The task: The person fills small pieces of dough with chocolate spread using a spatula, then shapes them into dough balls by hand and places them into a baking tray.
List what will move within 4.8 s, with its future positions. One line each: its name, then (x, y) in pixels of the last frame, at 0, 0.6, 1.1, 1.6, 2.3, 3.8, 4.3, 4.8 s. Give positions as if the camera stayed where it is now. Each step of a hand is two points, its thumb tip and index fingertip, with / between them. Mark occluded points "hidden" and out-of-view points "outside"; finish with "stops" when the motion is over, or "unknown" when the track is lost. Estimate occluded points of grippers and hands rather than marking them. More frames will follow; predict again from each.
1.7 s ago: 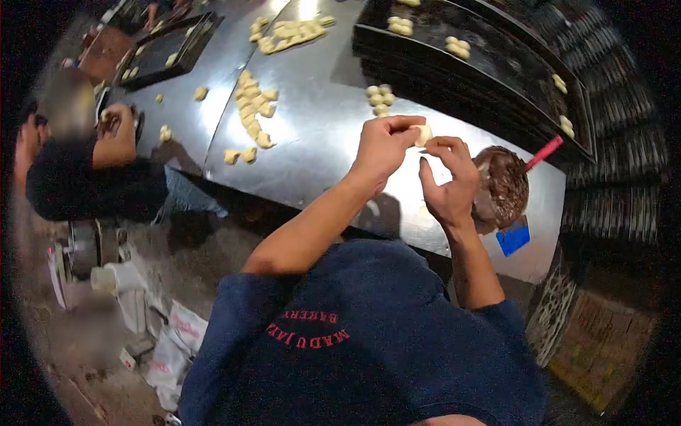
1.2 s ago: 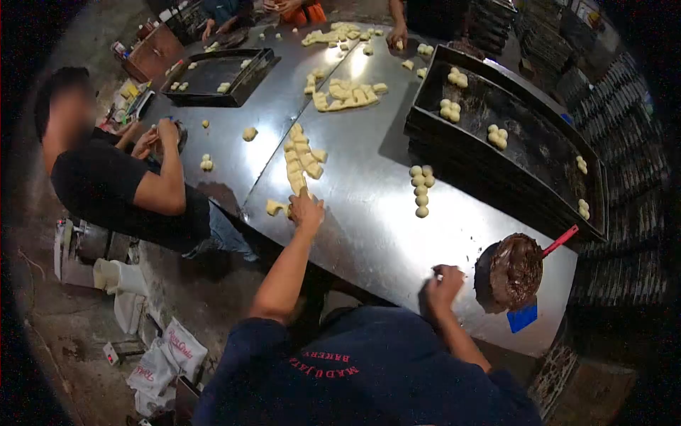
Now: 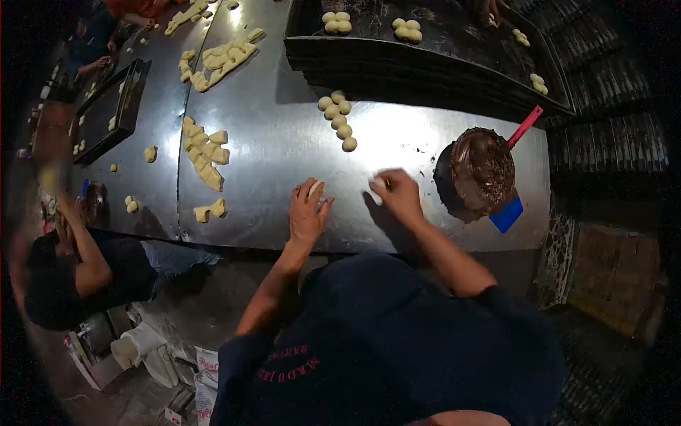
small dough piece: (379, 184) (351, 115) stops
small dough piece: (315, 189) (370, 166) (435, 204) (445, 197) (393, 172) (405, 176) (356, 126) (356, 126)
small dough piece: (218, 208) (218, 208) (218, 208) (218, 208) (218, 208) (285, 193) (300, 199) (381, 186)
left hand: (322, 197)/(321, 183) (380, 170)/(376, 161) (416, 166)/(435, 191) (452, 164)/(456, 187) (389, 172)/(397, 162) (295, 201)/(287, 188) (305, 205)/(304, 192) (440, 136)/(454, 180)
right hand: (374, 185)/(380, 179) (381, 143)/(381, 150) (451, 209)/(446, 204) (474, 198)/(462, 194) (400, 204)/(397, 193) (400, 181)/(404, 180) (351, 128)/(358, 121) (469, 160)/(463, 180)

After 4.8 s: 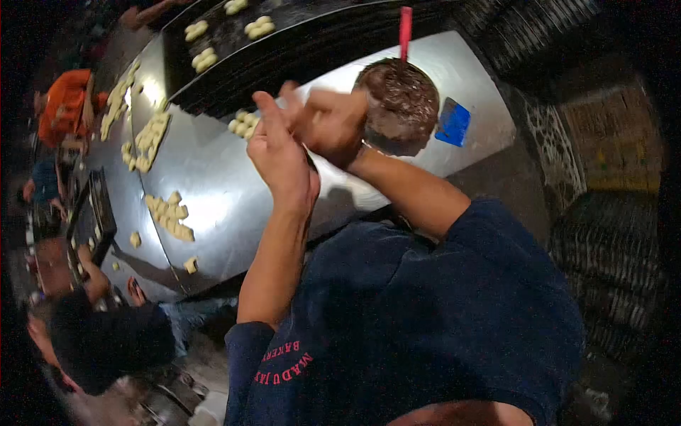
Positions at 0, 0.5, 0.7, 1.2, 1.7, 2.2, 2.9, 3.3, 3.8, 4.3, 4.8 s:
small dough piece: (303, 166) (371, 113) (365, 139) (300, 121) (273, 110) (267, 156) (314, 174) (311, 177) (283, 140) hidden hidden
small dough piece: (190, 265) (190, 265) (190, 265) (190, 265) (190, 265) (190, 265) (222, 234) (244, 215) (237, 215) (260, 167) (356, 155)
left hand: (249, 102)/(293, 124) (328, 118)/(355, 123) (330, 118)/(353, 123) (288, 118)/(294, 116) (262, 115)/(265, 106) (253, 158)/(253, 140) (227, 236)/(206, 230) (249, 216)/(240, 206) (249, 217)/(240, 208) (270, 169)/(264, 165) (314, 127)/(346, 141)
right hand: (286, 100)/(310, 118) (372, 125)/(375, 120) (372, 141)/(371, 140) (309, 142)/(304, 126) (295, 133)/(276, 115) (262, 146)/(247, 137) (311, 178)/(301, 171) (311, 184)/(304, 176) (277, 142)/(280, 132) (258, 148)/(263, 148) (360, 137)/(364, 153)

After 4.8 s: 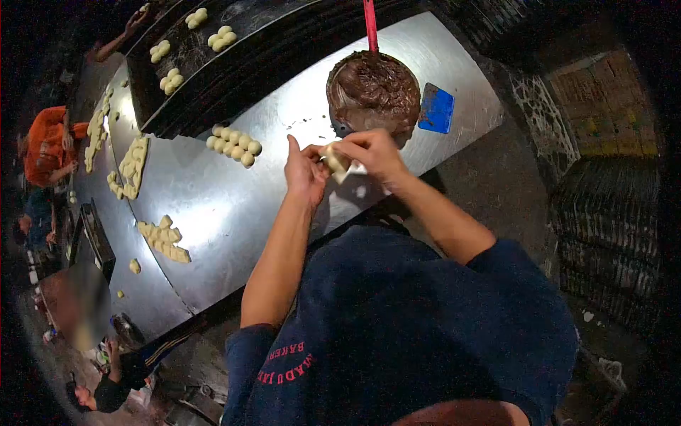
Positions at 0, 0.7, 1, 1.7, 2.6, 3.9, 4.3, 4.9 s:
small dough piece: (335, 161) (290, 136) (254, 164) (310, 176) (294, 164) (256, 163) stops
small dough piece: hidden hidden (166, 283) (181, 258) (236, 221) (344, 141) (320, 149) (215, 207)
left hand: (289, 136)/(324, 145) (264, 132)/(285, 133) (252, 167)/(251, 155) (185, 258)/(181, 263) (251, 218)/(241, 208) (298, 132)/(333, 136) (297, 119)/(320, 121) (235, 176)/(239, 164)
right hand: (336, 142)/(343, 158) (303, 107)/(312, 99) (263, 168)/(267, 151) (314, 183)/(301, 173) (291, 167)/(289, 162) (346, 143)/(344, 139) (336, 135)/(334, 142) (248, 175)/(257, 160)

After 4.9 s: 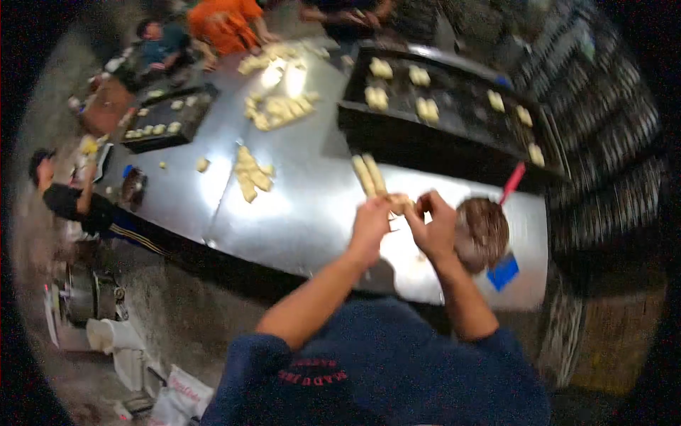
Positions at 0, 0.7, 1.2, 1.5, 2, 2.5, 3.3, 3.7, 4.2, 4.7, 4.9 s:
small dough piece: (399, 202) (375, 238) (405, 223) (392, 221) hidden hidden hidden hidden hidden hidden hidden
cluster of four dough balls: hidden hidden hidden hidden (378, 200) (384, 198) (470, 114) (469, 124) stops
cluster of four dough balls: hidden hidden hidden hidden (372, 180) (372, 180) (372, 180) (372, 180) (382, 197) (506, 133) (512, 134)
left hand: (397, 199)/(400, 196) (256, 205)/(242, 200) (269, 203)/(259, 198) (358, 212)/(352, 197) (377, 204)/(371, 195) (357, 211)/(348, 202) (326, 203)/(328, 202) (369, 187)/(363, 174) (348, 209)/(344, 200) (360, 218)/(362, 206) (359, 218)/(361, 206)
right hand: (404, 207)/(415, 205) (385, 243)/(388, 236) (405, 226)/(407, 222) (391, 223)/(395, 218) (385, 198)/(387, 194) (370, 193)/(385, 171) (465, 114)/(473, 107) (391, 168)/(392, 159) (365, 201)/(374, 187) (499, 135)/(501, 128) (508, 131)/(512, 126)

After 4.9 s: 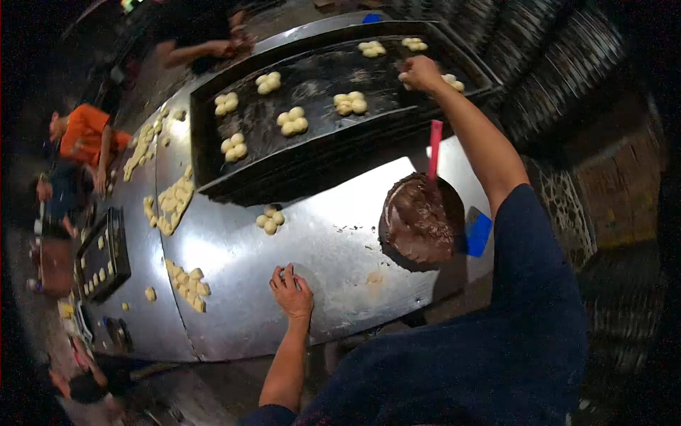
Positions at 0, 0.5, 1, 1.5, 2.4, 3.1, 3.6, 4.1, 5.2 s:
bunch of cut dough pieces: (187, 284) (187, 284) (188, 284) (198, 294) (241, 289) stops
small dough piece: hidden hidden hidden hidden (285, 326) (378, 273) (357, 277) (300, 285) (301, 285)
small dough piece: hidden hidden hidden hidden hidden hidden hidden (201, 354) (219, 315)
left hand: (294, 277)/(289, 266) (281, 282)/(280, 276) (174, 268)/(166, 262) (179, 304)/(182, 293) (292, 334)/(278, 324) (335, 251)/(364, 258) (347, 253)/(372, 262) (281, 294)/(287, 284) (229, 315)/(221, 308)
right hand: (402, 78)/(405, 69) (370, 60)/(368, 41) (200, 313)/(183, 279) (209, 304)/(198, 293) (312, 313)/(308, 303) (385, 281)/(379, 276) (368, 267)/(363, 270) (298, 303)/(296, 288) (305, 290)/(300, 286)

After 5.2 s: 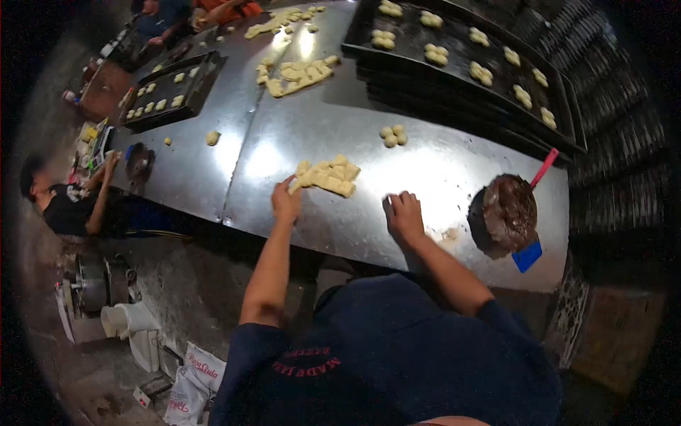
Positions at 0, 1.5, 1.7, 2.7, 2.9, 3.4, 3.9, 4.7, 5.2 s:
small dough piece: (392, 202) hidden hidden (394, 151) stops
small dough piece: (295, 183) (451, 176) (457, 178) (481, 188) (474, 185) (448, 227) (406, 214) (412, 172) (444, 159)
small dough piece: hidden hidden hidden (314, 172) (314, 172) (307, 169) (261, 191) (337, 201) (464, 192)
left hand: (297, 192)/(292, 183) (428, 171)/(427, 173) (458, 167)/(467, 189) (460, 173)/(461, 172) (450, 171)/(454, 169) (334, 181)/(338, 167) (267, 191)/(262, 188) (339, 215)/(341, 203) (430, 182)/(431, 185)
right hand: (396, 207)/(395, 201) (443, 150)/(445, 170) (471, 197)/(462, 209) (470, 201)/(479, 191) (460, 188)/(469, 177) (440, 223)/(441, 209) (409, 217)/(409, 206) (411, 173)/(415, 169) (448, 163)/(449, 179)

